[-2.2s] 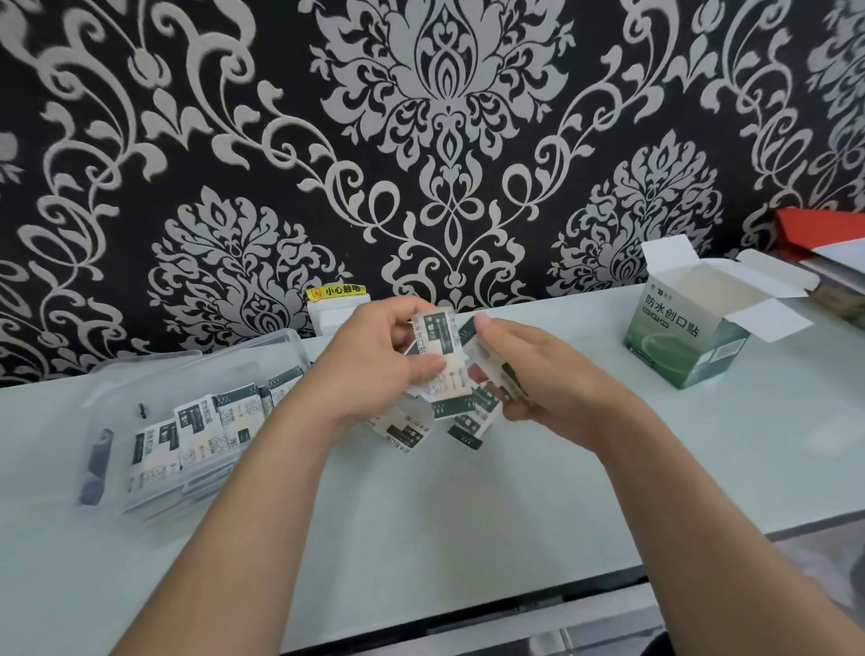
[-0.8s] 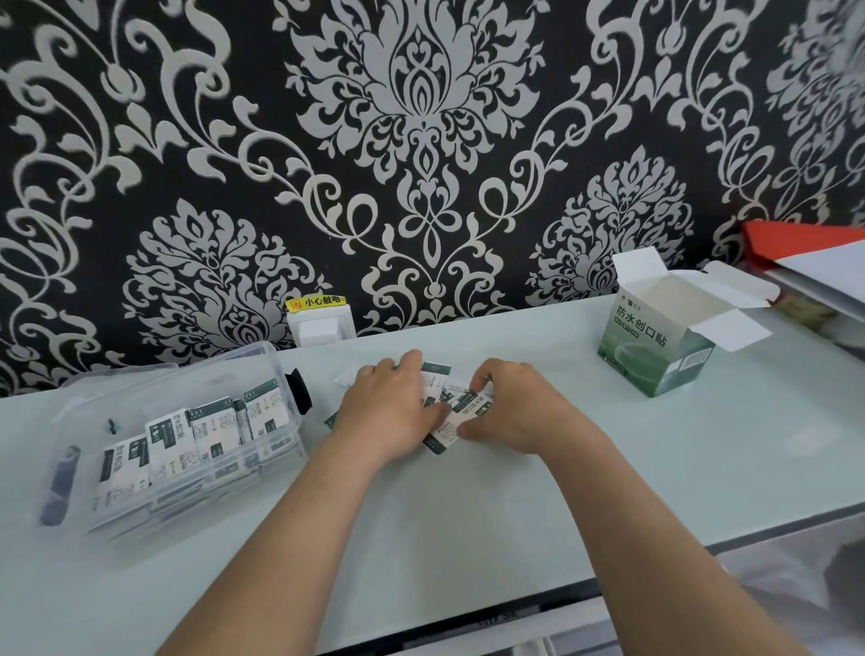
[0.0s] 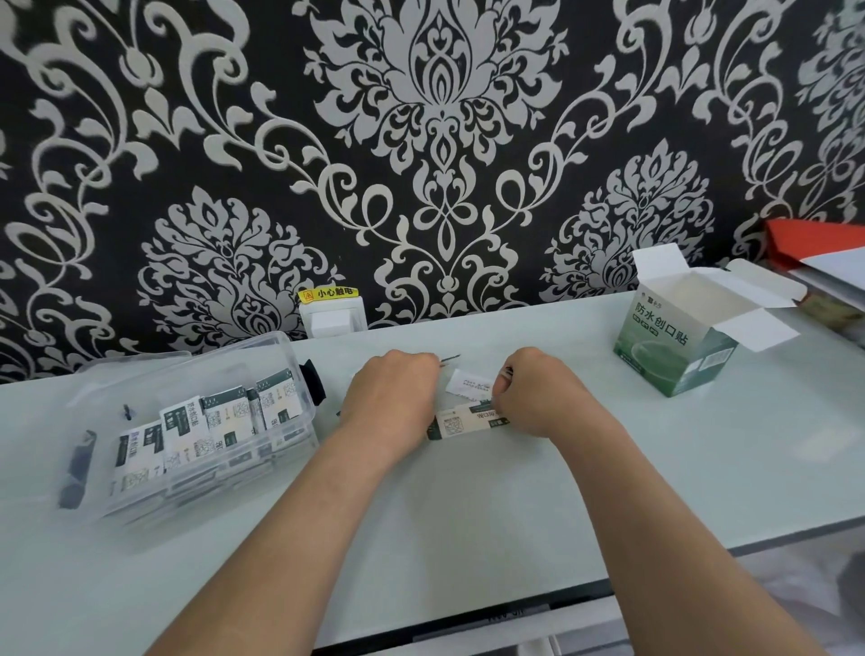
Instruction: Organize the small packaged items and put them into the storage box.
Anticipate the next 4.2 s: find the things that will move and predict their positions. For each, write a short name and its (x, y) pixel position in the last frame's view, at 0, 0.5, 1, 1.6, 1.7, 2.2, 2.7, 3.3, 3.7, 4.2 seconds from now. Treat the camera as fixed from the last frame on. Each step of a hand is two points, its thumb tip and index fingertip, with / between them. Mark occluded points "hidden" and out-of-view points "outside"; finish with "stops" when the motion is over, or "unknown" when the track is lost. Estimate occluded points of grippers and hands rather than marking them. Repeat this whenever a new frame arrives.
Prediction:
stack of bandage packets: (489, 406) (487, 373) (497, 384) (481, 378) (482, 357) (465, 404) (438, 369) (305, 341) (253, 384) (254, 357)
left hand: (406, 377)/(425, 379) (425, 327)/(428, 356) (430, 326)/(456, 307) (469, 360)/(465, 373) (500, 367)/(481, 396) (480, 446)/(489, 299) (436, 365)/(455, 342) (259, 311)/(270, 287) (216, 355)/(235, 346) (257, 363)/(252, 313)
right hand: (505, 391)/(505, 388) (476, 334)/(476, 338) (486, 309)/(469, 339) (477, 299)/(445, 329) (476, 316)/(453, 334) (419, 371)/(409, 364) (414, 361)/(405, 377) (323, 332)/(310, 325) (285, 388)/(244, 381) (287, 382)/(259, 369)

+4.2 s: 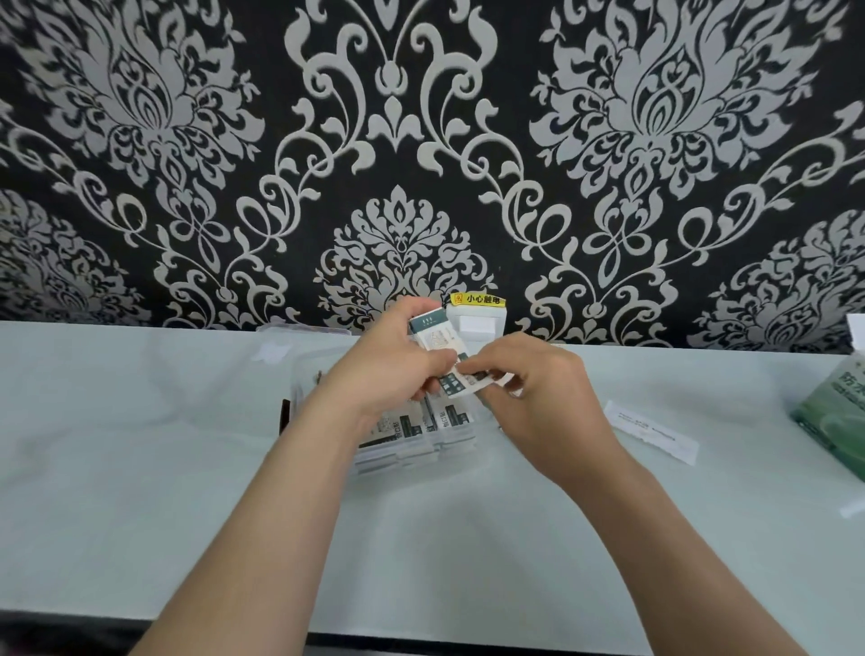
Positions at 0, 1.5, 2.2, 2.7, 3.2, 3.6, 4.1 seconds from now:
stack of bandage packets: (447, 352) (454, 391) stops
green and white bandage packet: hidden hidden (625, 373) (664, 406) (696, 414) (716, 370) (632, 387)
white-backed bandage packet: (651, 433) (628, 430) (626, 453) (642, 456) (658, 460) (665, 402) (678, 376)
left hand: (449, 358)/(449, 311) (565, 417)/(556, 392) (608, 359)/(626, 349) (581, 381)/(615, 366) (673, 479)/(619, 414) (650, 380)/(654, 402) (622, 369)/(642, 352)
right hand: (479, 382)/(456, 364) (643, 443)/(644, 420) (631, 445)/(647, 426) (672, 418)/(673, 440) (701, 425)/(706, 426) (716, 385)/(723, 382) (696, 378)/(702, 370)

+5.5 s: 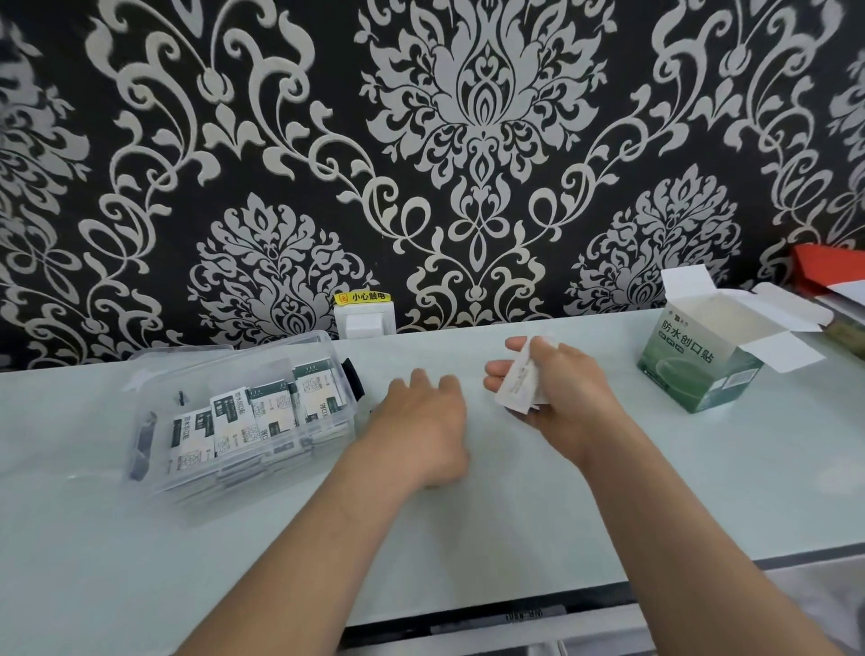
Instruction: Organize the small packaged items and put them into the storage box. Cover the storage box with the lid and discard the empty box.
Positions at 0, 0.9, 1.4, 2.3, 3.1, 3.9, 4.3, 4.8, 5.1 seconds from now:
clear plastic lid with sticker: (196, 360) (196, 360) (196, 360) (196, 360) (196, 360) (196, 360) (196, 360) (217, 370) (158, 339)
green and white bandage packet: (524, 383) (474, 387) (436, 363) (270, 360) (179, 436) stops
white-backed bandage packet: (518, 376) (467, 377) (433, 359) (258, 355) (165, 437) (170, 439) hidden hidden hidden
green and white bandage packet: hidden (461, 373) (429, 360) (256, 356) (166, 437) (169, 439) hidden hidden hidden
left hand: (448, 435)/(447, 391) (476, 374)/(476, 293) (417, 330)/(439, 329) (234, 370)/(240, 340) (152, 387)/(174, 401) (164, 385)/(183, 391) (159, 441)/(168, 414) (153, 451)/(162, 433) (35, 378)/(38, 370)
right hand: (529, 349)/(503, 345) (455, 315)/(438, 389) (426, 309)/(425, 323) (296, 349)/(286, 335) (177, 454)/(182, 461) (224, 401)/(178, 417) (258, 330)/(234, 329) (312, 347)/(321, 317) (297, 329)/(319, 295)

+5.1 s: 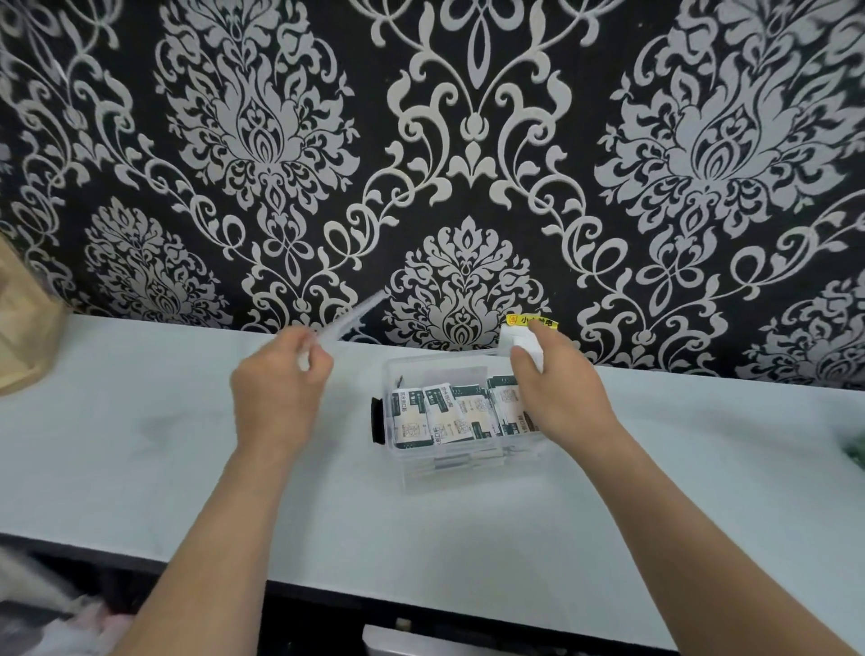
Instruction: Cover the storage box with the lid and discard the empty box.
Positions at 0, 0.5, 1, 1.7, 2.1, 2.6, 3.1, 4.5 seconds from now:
green and white cardboard bandage box: (857, 450) (857, 450) (857, 450) (857, 450) (857, 450) (857, 450) (857, 450) (224, 445)
clear plastic storage box: (457, 417) (457, 417) (457, 417) (457, 417) (477, 428) (521, 410) (534, 391) (509, 457)
clear plastic lid with sticker: (346, 325) (467, 320) (464, 387) (466, 401) (479, 396) (524, 374) (537, 367) (502, 422)
left hand: (312, 344)/(310, 338) (369, 280)/(388, 276) (389, 371)/(396, 333) (402, 402)/(388, 351) (413, 385)/(415, 366) (460, 365)/(450, 346) (614, 393)/(590, 364) (187, 429)/(204, 384)
right hand: (518, 344)/(530, 316) (554, 315)/(548, 344) (546, 372)/(575, 406) (550, 388)/(558, 398) (547, 395)/(554, 404) (600, 394)/(578, 375) (675, 379)/(679, 337) (204, 406)/(223, 392)

